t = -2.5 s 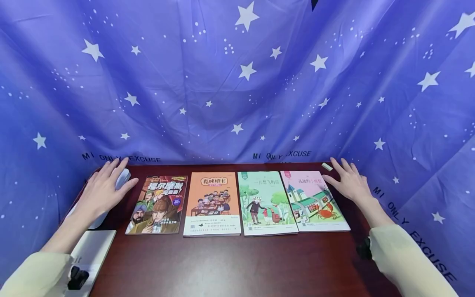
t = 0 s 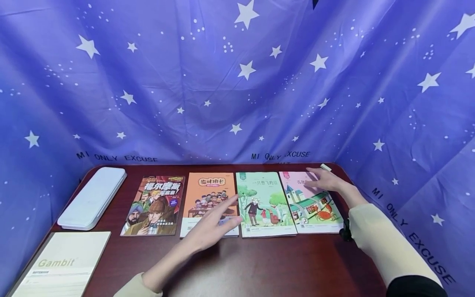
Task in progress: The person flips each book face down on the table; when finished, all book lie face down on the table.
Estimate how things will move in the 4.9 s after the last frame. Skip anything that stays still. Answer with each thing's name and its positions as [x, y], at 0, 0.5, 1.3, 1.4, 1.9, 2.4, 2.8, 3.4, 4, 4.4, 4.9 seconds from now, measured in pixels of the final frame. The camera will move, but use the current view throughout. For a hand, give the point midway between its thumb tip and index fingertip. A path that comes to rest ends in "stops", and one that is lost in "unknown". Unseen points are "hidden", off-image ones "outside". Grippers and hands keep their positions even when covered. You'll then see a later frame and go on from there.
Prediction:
pink book with a crab on the cover: [312, 201] [312, 201] [314, 207] [314, 207] [316, 210] [318, 212] [318, 213] [319, 214] [319, 216] [319, 218] [308, 206]
left hand: [242, 206] [256, 213] [284, 238] [287, 239] [302, 242] [298, 239] [298, 239] [297, 238] [303, 238] [303, 236] [288, 223]
right hand: [310, 177] [310, 181] [313, 186] [313, 187] [314, 189] [317, 191] [317, 192] [318, 193] [319, 193] [324, 193] [324, 179]

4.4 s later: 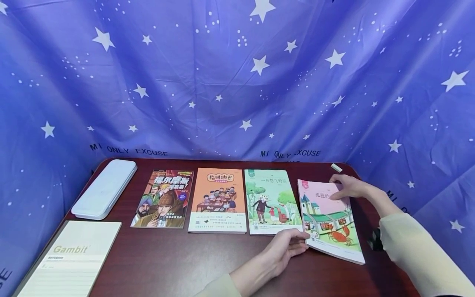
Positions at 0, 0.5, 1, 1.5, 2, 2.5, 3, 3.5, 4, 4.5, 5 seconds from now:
pink book with a crab on the cover: [330, 219] [319, 206] [292, 197] [269, 188] [252, 185] [242, 183] [240, 184] [241, 181] [243, 174] [245, 167] [245, 165]
left hand: [312, 237] [298, 222] [265, 202] [233, 182] [212, 175] [201, 170] [197, 171] [197, 170] [198, 168] stops
right hand: [334, 194] [336, 180] [319, 177] [302, 175] [289, 177] [285, 178] [282, 183] [284, 180] [287, 175] [292, 170] [293, 169]

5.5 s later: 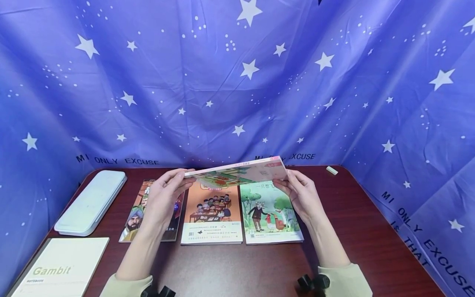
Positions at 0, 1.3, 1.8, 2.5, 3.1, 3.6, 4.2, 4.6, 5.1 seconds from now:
pink book with a crab on the cover: [237, 172] [239, 179] [240, 179] [249, 180] [260, 190] [267, 194] [282, 199] [294, 203] [313, 205]
left hand: [188, 171] [190, 173] [193, 177] [204, 183] [220, 189] [229, 189] [249, 198] [259, 202] [287, 219]
right hand: [288, 173] [289, 169] [288, 169] [292, 169] [293, 181] [298, 181] [310, 182] [318, 185] [326, 178]

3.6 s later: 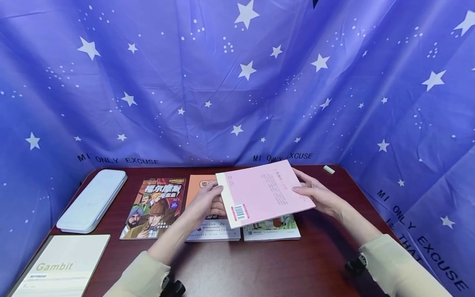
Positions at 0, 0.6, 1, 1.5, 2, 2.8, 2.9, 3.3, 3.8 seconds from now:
pink book with a crab on the cover: [263, 192] [278, 197] [290, 201] [309, 203] [318, 203] stops
left hand: [228, 187] [246, 196] [257, 200] [284, 217] [304, 230] [314, 231] stops
right hand: [295, 179] [307, 180] [315, 184] [323, 176] [324, 174] [321, 178] [321, 177] stops

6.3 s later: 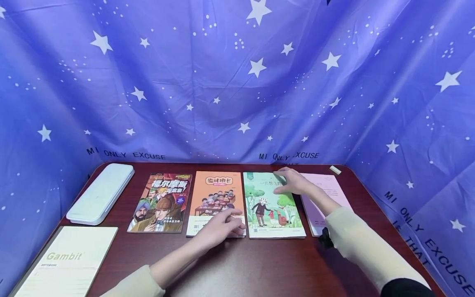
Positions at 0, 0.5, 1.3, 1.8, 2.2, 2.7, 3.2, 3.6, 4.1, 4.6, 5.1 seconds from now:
green illustrated book: [273, 204] [274, 209] [277, 215] [277, 215] [277, 215] [277, 215] [277, 216] [268, 210] [258, 202] [250, 190] [243, 183]
left hand: [245, 219] [248, 234] [246, 237] [245, 234] [245, 234] [251, 236] [254, 236] [242, 224] [224, 203] [205, 185] [200, 176]
right hand: [277, 182] [279, 187] [281, 191] [281, 191] [281, 191] [281, 191] [282, 191] [284, 190] [287, 182] stops

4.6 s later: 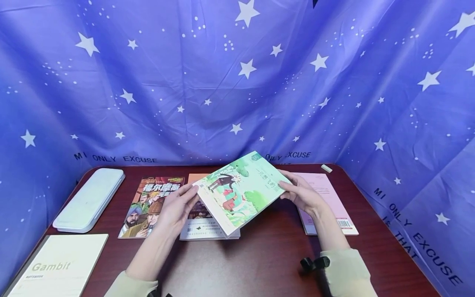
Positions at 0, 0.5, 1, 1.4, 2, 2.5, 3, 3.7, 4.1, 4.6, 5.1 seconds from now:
green illustrated book: [242, 191] [236, 184] [233, 184] [235, 182] [236, 177] [236, 173] [235, 170] [234, 173] [235, 178] stops
left hand: [197, 187] [193, 177] [189, 177] [189, 176] [189, 174] stops
right hand: [279, 177] [278, 178] [275, 178] [275, 177] [278, 177] [278, 177] [280, 173] [281, 171] [281, 171] [282, 169] [287, 166]

